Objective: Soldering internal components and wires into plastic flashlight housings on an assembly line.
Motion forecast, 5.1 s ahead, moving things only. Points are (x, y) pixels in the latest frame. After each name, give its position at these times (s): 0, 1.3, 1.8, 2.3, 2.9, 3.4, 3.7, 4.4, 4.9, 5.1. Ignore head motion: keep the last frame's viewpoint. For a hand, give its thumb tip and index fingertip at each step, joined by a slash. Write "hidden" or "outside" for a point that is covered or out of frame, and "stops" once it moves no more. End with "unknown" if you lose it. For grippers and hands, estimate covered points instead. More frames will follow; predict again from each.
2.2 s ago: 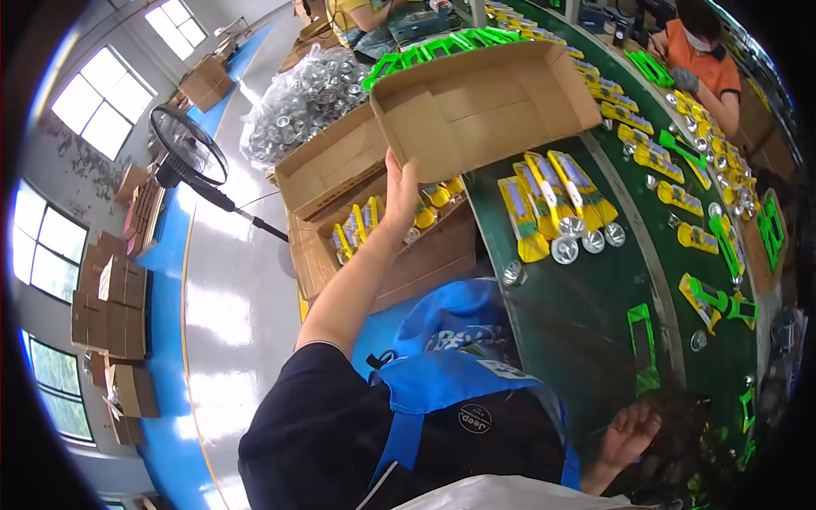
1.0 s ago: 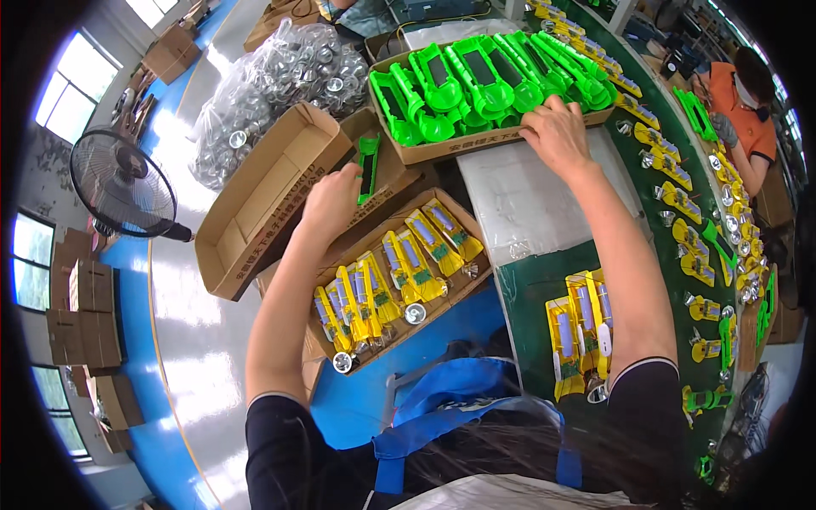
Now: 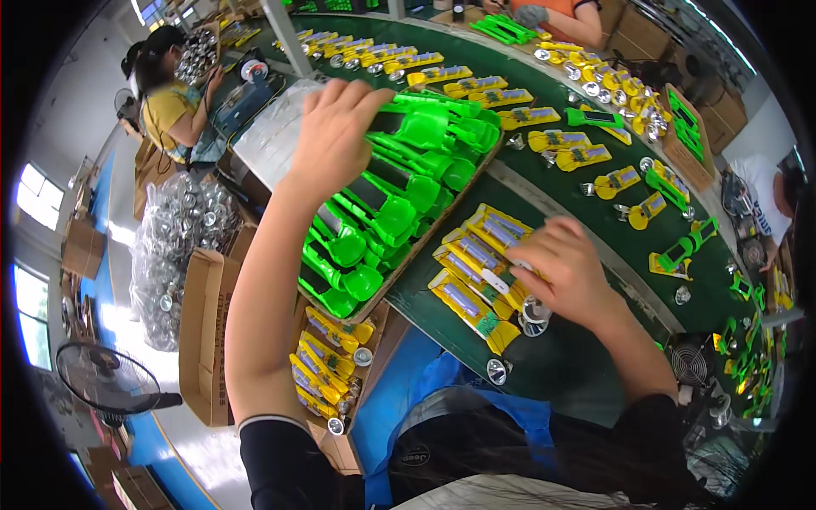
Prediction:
green flashlight housing: (402, 121) (626, 384) (654, 368) (625, 409) (638, 388) stops
green flashlight housing: hidden (591, 359) (631, 353) (611, 353) (621, 352) stops
green flashlight housing: hidden (614, 344) (642, 321) (639, 314) stops
green flashlight housing: (631, 330) (631, 330) (655, 304) (648, 295) stops
soldering iron: hidden (678, 419) (678, 419) (691, 434) (630, 416) (612, 399) (646, 368) (621, 449) (613, 449) (613, 448)
yellow flashlight housing with battery and circuit board: hidden (650, 211) (650, 211) (650, 211) (651, 217) (568, 312) (572, 397) (594, 397) stops
left hand: (356, 132)/(388, 93) (602, 386)/(638, 365) (628, 374)/(664, 338) (599, 416)/(639, 381) (658, 224)/(669, 197) (574, 319)/(594, 284) (567, 417)/(574, 368) (589, 404)/(603, 405) stops
right hand: (520, 271)/(518, 257) (680, 438)/(679, 423) (673, 467)/(681, 443) (690, 458)/(702, 430) (640, 423)/(644, 411) (631, 395)/(637, 386) (668, 376)/(663, 362) (629, 451)/(630, 446) (617, 446)/(620, 442) (619, 446)/(621, 442)

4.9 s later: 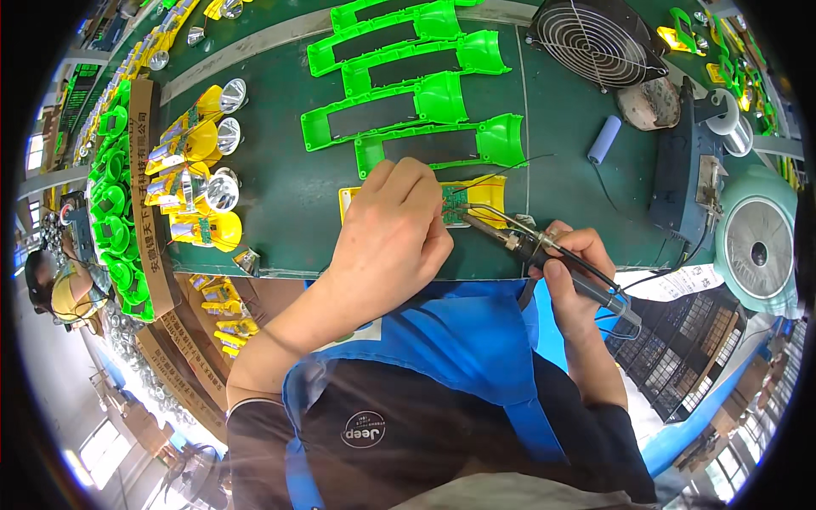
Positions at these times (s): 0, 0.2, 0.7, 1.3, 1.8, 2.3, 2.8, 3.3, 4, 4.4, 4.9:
green flashlight housing: (440, 148) (440, 148) (440, 148) (440, 148) (438, 148) (459, 171) (451, 167) (452, 168) (463, 169) (473, 168) (447, 180)
soldering iron: (555, 259) (554, 258) (556, 257) (564, 254) (600, 170) (557, 195) (541, 186) (539, 188) (583, 194) (587, 158) (562, 172)
yellow flashlight housing with battery and circuit board: (423, 204) (424, 204) (424, 204) (425, 204) (391, 221) (391, 221) (391, 221) (391, 221) (391, 221) (391, 221) (401, 215)
left hand: (428, 220)/(430, 206) (429, 222)/(432, 206) (431, 222)/(431, 206) (428, 221)/(431, 211) (487, 180)/(485, 166) (385, 163)/(391, 158) (390, 167)/(398, 161) (391, 169)/(397, 162) (388, 168)/(395, 165) (435, 212)/(444, 199) (447, 197)/(454, 188)
right hand: (544, 260)/(553, 248) (547, 260)/(555, 247) (547, 267)/(560, 254) (567, 258)/(575, 244) (588, 189)/(614, 150) (543, 200)/(558, 177) (524, 171)/(525, 165) (519, 174)/(525, 168) (590, 189)/(585, 173) (596, 156)/(590, 137) (579, 169)/(563, 151)

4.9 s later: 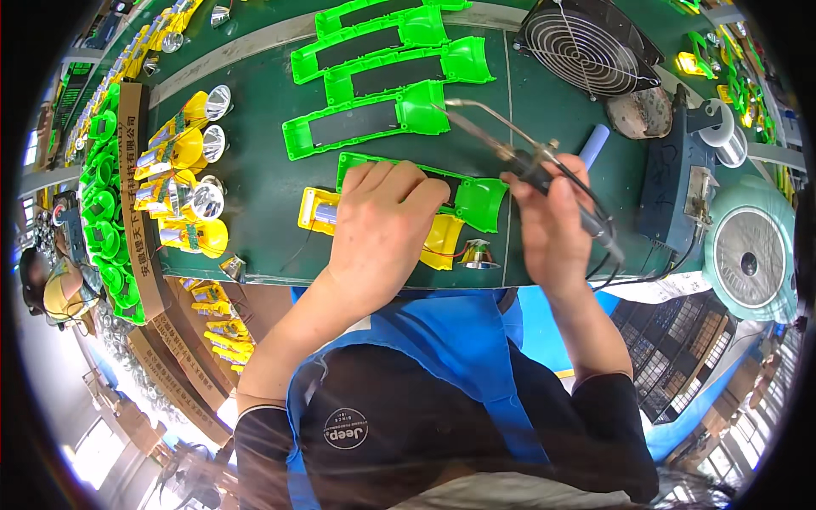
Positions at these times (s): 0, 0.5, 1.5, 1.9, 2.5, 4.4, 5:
soldering iron: (546, 181) (568, 199) (554, 201) (566, 208) (572, 205) (532, 225) (533, 230)
yellow flashlight housing with battery and circuit board: (380, 226) (386, 223) (385, 223) (386, 225) (383, 226) (399, 230) (399, 230)
left hand: (427, 208)/(434, 199) (430, 190)/(431, 194) (435, 184)/(432, 190) (437, 191)/(434, 195) (301, 267)/(313, 251) (393, 243)/(390, 240) (391, 237)/(390, 238)
right hand: (562, 181)/(546, 162) (557, 192)/(557, 183) (559, 219)/(564, 188) (584, 216)/(574, 195) (588, 210)/(581, 192) (522, 219)/(522, 210) (529, 229)/(530, 210)

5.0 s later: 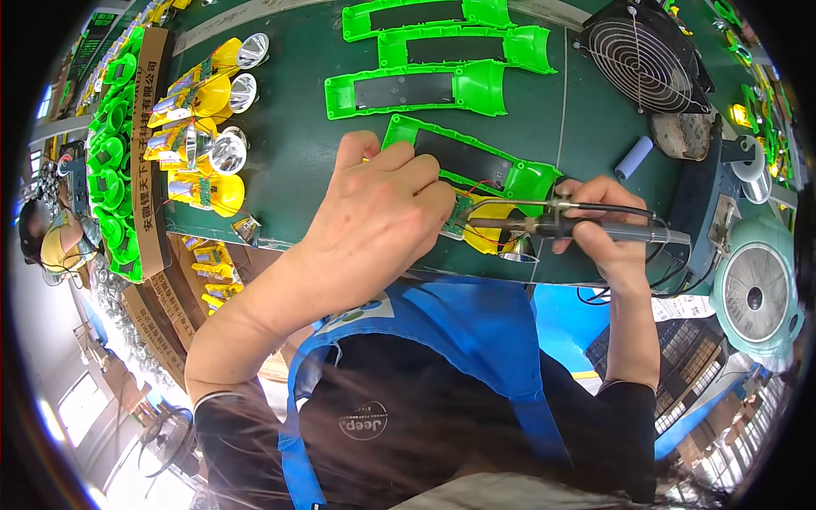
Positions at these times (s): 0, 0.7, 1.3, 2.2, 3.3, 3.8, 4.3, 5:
green flashlight housing: (472, 161) (472, 177) outside outside stops
green flashlight housing: (414, 91) (406, 95) (501, 174) (460, 93) stops
soldering iron: (574, 228) (542, 114) (592, 208) (549, 206) (586, 222) (568, 221) (567, 223) (602, 176)
yellow flashlight housing with battery and circuit board: (440, 208) (432, 212) outside outside stops
yellow flashlight housing with battery and circuit board: hidden outside outside outside (441, 154) (434, 153) (434, 154) (431, 159)
left hand: (429, 213)/(430, 215) (440, 165)/(444, 142) outside outside (449, 148)/(451, 131) (442, 158)/(448, 152) (438, 161)/(441, 153) (437, 166)/(441, 158)
right hand: (571, 226)/(572, 208) (506, 126)/(530, 84) (562, 207)/(589, 186) (524, 214)/(547, 191) (587, 217)/(588, 205) (563, 219)/(570, 208) (558, 225)/(570, 210) (592, 189)/(616, 163)

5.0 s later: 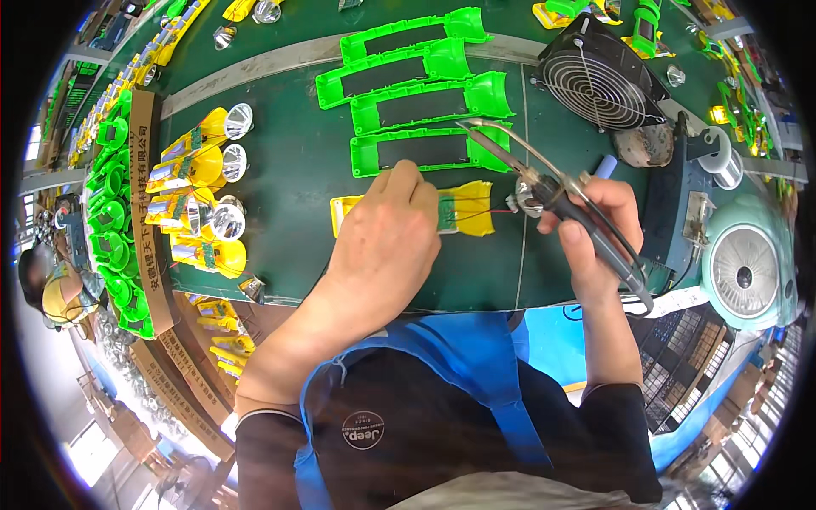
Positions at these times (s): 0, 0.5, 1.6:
green flashlight housing: (430, 152) (428, 151) (461, 196)
soldering iron: (565, 210) (520, 163) (529, 202)
yellow flashlight housing with battery and circuit board: (412, 213) (377, 246) (384, 243)
left hand: (418, 219)/(420, 213) (461, 219)/(469, 212) (401, 184)/(403, 185)
right hand: (556, 224)/(578, 195) (486, 162)/(502, 125) (516, 193)/(518, 188)

